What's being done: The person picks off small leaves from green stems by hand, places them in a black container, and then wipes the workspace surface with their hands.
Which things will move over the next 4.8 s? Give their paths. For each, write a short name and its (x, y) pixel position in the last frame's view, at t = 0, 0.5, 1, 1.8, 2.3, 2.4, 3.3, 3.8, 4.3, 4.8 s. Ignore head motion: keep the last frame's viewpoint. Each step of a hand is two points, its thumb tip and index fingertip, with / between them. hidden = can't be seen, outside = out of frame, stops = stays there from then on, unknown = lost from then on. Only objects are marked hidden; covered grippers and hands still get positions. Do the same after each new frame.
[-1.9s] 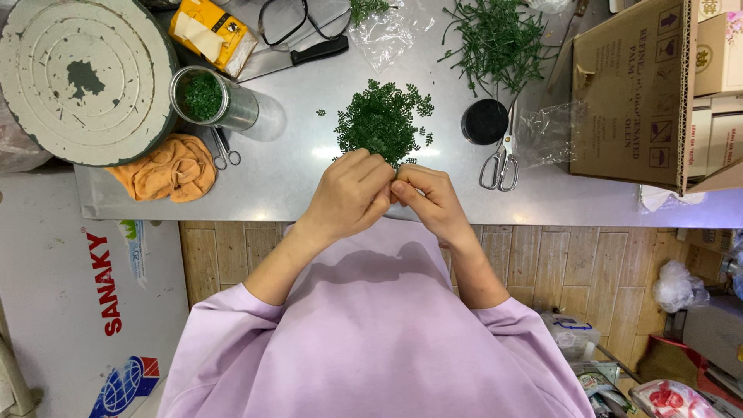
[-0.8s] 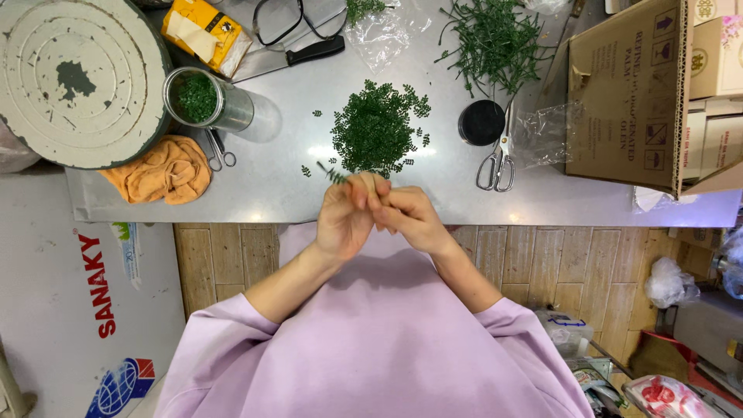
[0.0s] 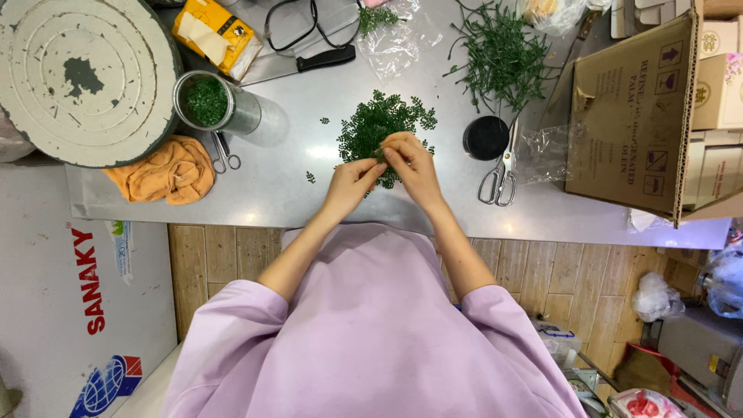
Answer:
sparse green sprig: (380, 153) (465, 75) hidden hidden hidden hidden hidden hidden hidden hidden
leafy green sprig: (377, 19) (377, 19) (383, 5) (427, 186) (451, 271) (426, 249) (435, 256) (443, 274) (436, 182) (422, 202)
left hand: (383, 165)/(377, 179) (377, 159)/(378, 149) (355, 158)/(357, 151) (404, 165)/(402, 159) (332, 176)/(344, 204) (364, 191)/(372, 197) (413, 229)/(429, 212) (412, 259)/(406, 258) (384, 152)/(389, 134) (411, 202)/(401, 198)
right hand: (387, 151)/(381, 147) (465, 75)/(478, 63) (405, 22)/(410, 11) (404, 175)/(413, 171) (455, 252)/(449, 263) (420, 233)/(422, 244) (440, 220)/(407, 236) (446, 261)/(449, 266) (414, 185)/(412, 176) (418, 200)/(416, 203)

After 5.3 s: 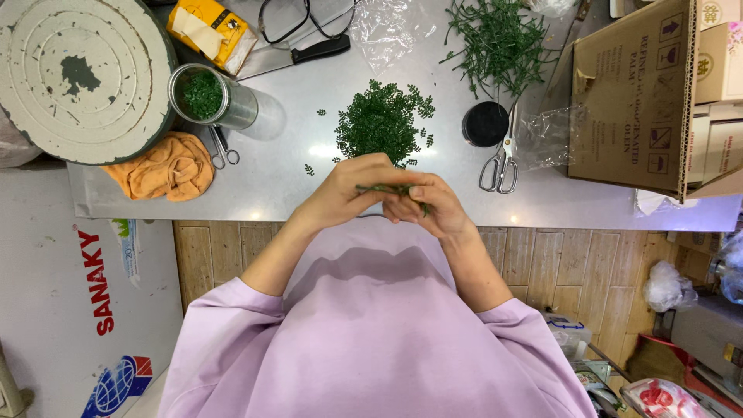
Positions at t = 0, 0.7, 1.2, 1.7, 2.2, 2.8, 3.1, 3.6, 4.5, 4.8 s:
leafy green sprig: (395, 190) (479, 193) (397, 162) (399, 178) (391, 214) (413, 160) (407, 161) (372, 214) (395, 200) (391, 220)
left hand: (389, 197)/(405, 173) (361, 164)/(361, 164) (389, 159)/(388, 151) (393, 190)/(385, 181) (382, 230)/(376, 228) (400, 198)/(388, 176) (381, 172)/(380, 156) (349, 192)/(356, 198) (396, 191)/(394, 196) (401, 208)/(397, 213)
right hand: (415, 188)/(398, 201) (498, 179)/(480, 192) (401, 162)/(398, 157) (402, 176)/(405, 170) (393, 229)/(399, 225) (406, 172)/(402, 173) (399, 169)/(400, 166) (438, 192)/(437, 200) (437, 182)/(404, 174) (467, 165)/(447, 178)

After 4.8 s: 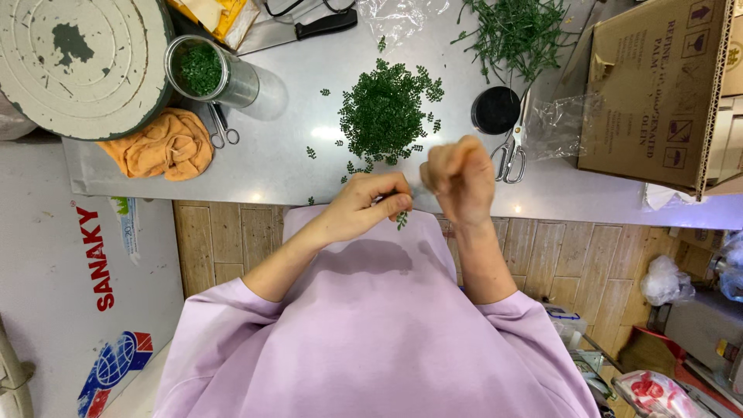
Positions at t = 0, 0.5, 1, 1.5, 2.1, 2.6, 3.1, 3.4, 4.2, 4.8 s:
leafy green sprig: (397, 211) (439, 193) (511, 183) (448, 174) (438, 187) (434, 173) (486, 178) hidden hidden hidden
left hand: (407, 199)/(403, 204) (405, 205)/(395, 213) (356, 169)/(355, 189) (428, 199)/(424, 179) (393, 203)/(391, 209) (417, 208)/(412, 200) (355, 168)/(357, 189) (364, 140)/(365, 122) (373, 85)/(347, 52) (386, 135)/(374, 89)
right hand: (478, 157)/(457, 170) (455, 186)/(435, 200) (533, 180)/(509, 196) (471, 165)/(452, 167) (464, 178)/(449, 205) (447, 169)/(427, 181) (507, 166)/(505, 193) (502, 76)/(508, 55) (410, 104)/(438, 74) (423, 126)/(431, 105)

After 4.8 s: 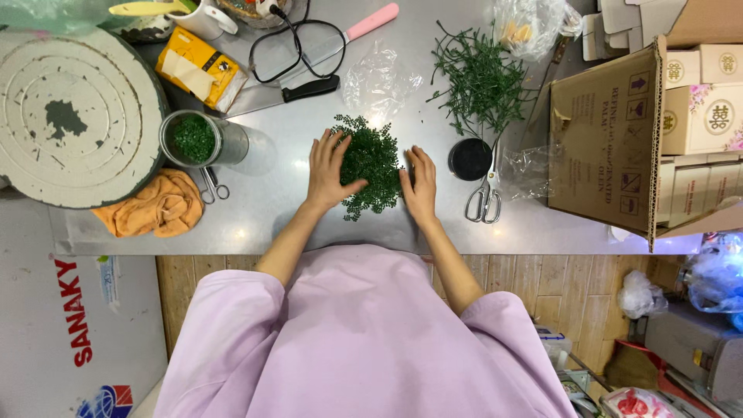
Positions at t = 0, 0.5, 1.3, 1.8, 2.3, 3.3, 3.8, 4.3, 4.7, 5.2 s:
clear jar of green leaves: (203, 140) (203, 140) (203, 140) (203, 140) (203, 140) (265, 231) (256, 226) (235, 216) (248, 210) (272, 176)
left hand: (366, 181)/(351, 140) (357, 174)/(358, 157) (309, 162)/(296, 153) (171, 145)/(152, 142) (209, 145)/(205, 131) (276, 236)/(271, 224) (257, 231)/(251, 217) (229, 232)/(224, 221) (230, 208)/(223, 202) (213, 171)/(209, 168)
right hand: (400, 170)/(406, 150) (404, 185)/(403, 172) (408, 193)/(405, 184) (408, 193)/(405, 185) (408, 192)/(405, 184) (301, 187)/(294, 180) (233, 181)/(231, 169) (230, 124)/(230, 121) (239, 102)/(241, 96) (236, 172)/(233, 160)

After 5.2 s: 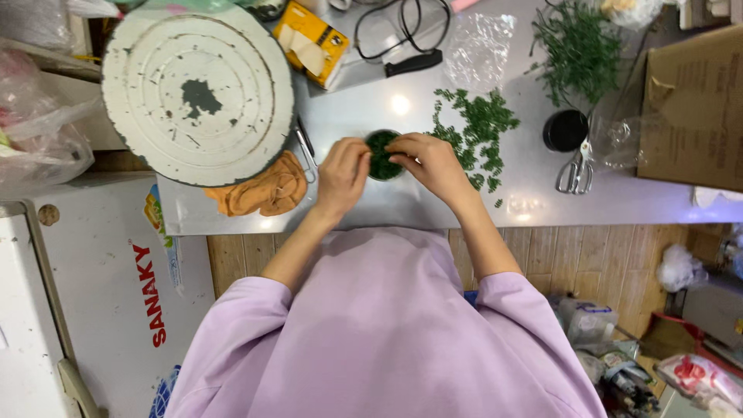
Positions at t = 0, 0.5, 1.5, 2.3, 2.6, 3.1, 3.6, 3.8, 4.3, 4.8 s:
clear jar of green leaves: (383, 154) (383, 154) (383, 154) (383, 154) (383, 154) (383, 154) (383, 154) (408, 157) (408, 119) (408, 119)
pile of small green leaves: (475, 131) (475, 131) (491, 140) (398, 156) (403, 157) (403, 164) (403, 164) (414, 164) (412, 120) (412, 120)
left hand: (366, 155)/(364, 151) (440, 228)/(440, 193) (484, 154)/(497, 130) (404, 183)/(398, 149) (409, 177)/(404, 146) (396, 157)/(396, 155) (404, 159)/(407, 158) (413, 150)/(413, 146) (354, 162)/(356, 143) (357, 225)/(336, 181)
right hand: (393, 156)/(391, 144) (485, 208)/(518, 169) (505, 148)/(509, 133) (414, 168)/(402, 148) (432, 175)/(418, 150) (470, 177)/(465, 156) (454, 210)/(445, 197) (421, 224)/(408, 208) (386, 186)/(391, 156) (377, 209)/(362, 174)

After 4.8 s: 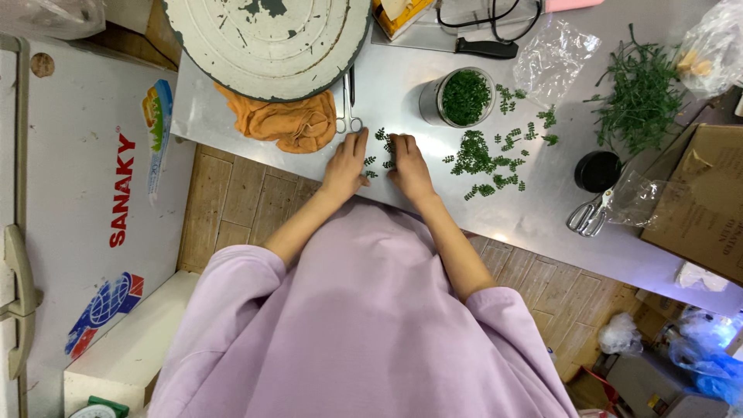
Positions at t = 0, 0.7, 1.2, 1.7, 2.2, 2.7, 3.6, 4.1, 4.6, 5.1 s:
clear jar of green leaves: (459, 98) (459, 98) (459, 98) (472, 88) (425, 86) stops
pile of small green leaves: (466, 96) (466, 96) (466, 96) (485, 89) (434, 83) stops
left hand: (367, 183)/(364, 130) (386, 156)/(394, 151) (470, 86)/(487, 74) (492, 99)/(509, 82) (509, 101)/(535, 75) (498, 159)/(512, 133) (498, 146)/(513, 132) (438, 108)/(449, 77) (461, 93)/(452, 93) (442, 99)/(442, 99)
right hand: (392, 177)/(392, 134) (400, 158)/(398, 151) (483, 104)/(491, 85) (572, 146)/(577, 137) (569, 111)/(563, 97) (534, 172)/(538, 145) (518, 147)/(522, 131) (471, 108)/(471, 85) (562, 112)/(563, 94) (492, 130)/(483, 126)

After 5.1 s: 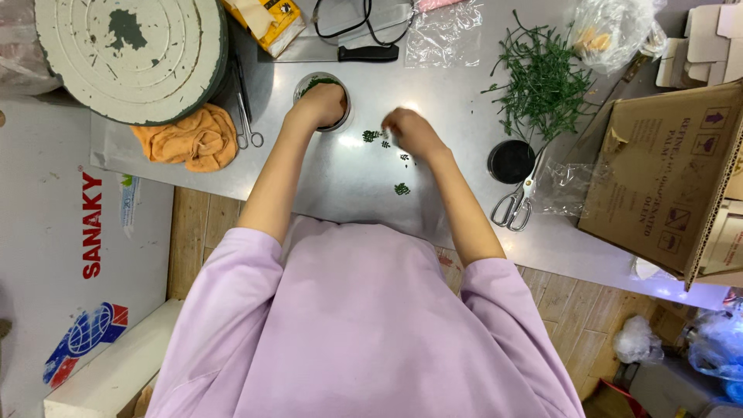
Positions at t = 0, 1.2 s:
left hand: (333, 108)/(338, 108) (390, 181)/(395, 160)
right hand: (395, 129)/(385, 127) (399, 178)/(400, 159)

